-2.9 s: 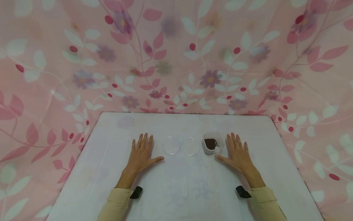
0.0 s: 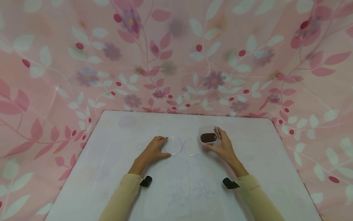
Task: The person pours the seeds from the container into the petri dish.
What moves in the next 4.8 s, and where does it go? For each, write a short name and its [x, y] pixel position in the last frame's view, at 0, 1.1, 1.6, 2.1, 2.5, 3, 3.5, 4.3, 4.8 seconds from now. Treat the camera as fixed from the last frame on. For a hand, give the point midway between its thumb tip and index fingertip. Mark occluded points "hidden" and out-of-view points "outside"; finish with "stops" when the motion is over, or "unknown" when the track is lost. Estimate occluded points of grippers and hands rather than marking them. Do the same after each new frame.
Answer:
clear square plastic seed container: [210, 137] [194, 135] [187, 137] [185, 139] stops
right hand: [209, 137] [194, 135] [187, 138] [184, 139] [183, 138] [181, 141] [180, 140] stops

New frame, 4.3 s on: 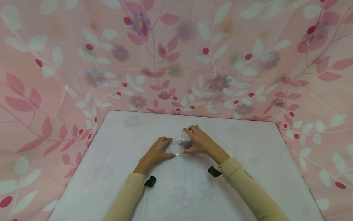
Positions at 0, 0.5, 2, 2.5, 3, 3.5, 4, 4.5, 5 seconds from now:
clear square plastic seed container: [188, 141] [188, 141] [189, 140] [188, 140] [190, 140] [193, 140] [195, 139] [200, 138] [206, 138]
right hand: [182, 142] [182, 142] [184, 142] [185, 141] [187, 141] [192, 141] [195, 140] [200, 139] [206, 139]

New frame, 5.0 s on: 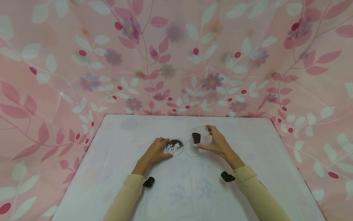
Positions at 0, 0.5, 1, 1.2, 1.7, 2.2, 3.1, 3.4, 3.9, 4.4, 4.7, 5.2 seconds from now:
clear square plastic seed container: [201, 136] [209, 137] [215, 139] [216, 140] [220, 141] [220, 142] stops
right hand: [201, 137] [207, 138] [214, 139] [217, 140] [220, 141] [221, 142] [223, 144] [223, 144] [223, 144] [223, 143] [223, 142] [219, 140]

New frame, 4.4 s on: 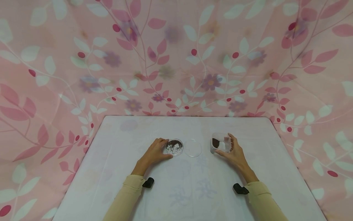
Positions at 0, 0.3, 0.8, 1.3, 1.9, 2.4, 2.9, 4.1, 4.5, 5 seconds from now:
right hand: [222, 143] [222, 142] [218, 140] [209, 136] [194, 138] [186, 145] [185, 149] [185, 149] [185, 148] [184, 145]

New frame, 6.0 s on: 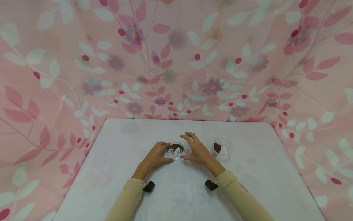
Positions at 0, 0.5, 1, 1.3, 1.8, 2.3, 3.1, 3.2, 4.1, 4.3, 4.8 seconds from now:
clear round petri dish lid: [184, 147] [182, 147] [181, 147] [180, 147] [178, 147] [175, 149] [174, 150] stops
right hand: [180, 147] [179, 147] [178, 148] [177, 148] [175, 148] [170, 151] stops

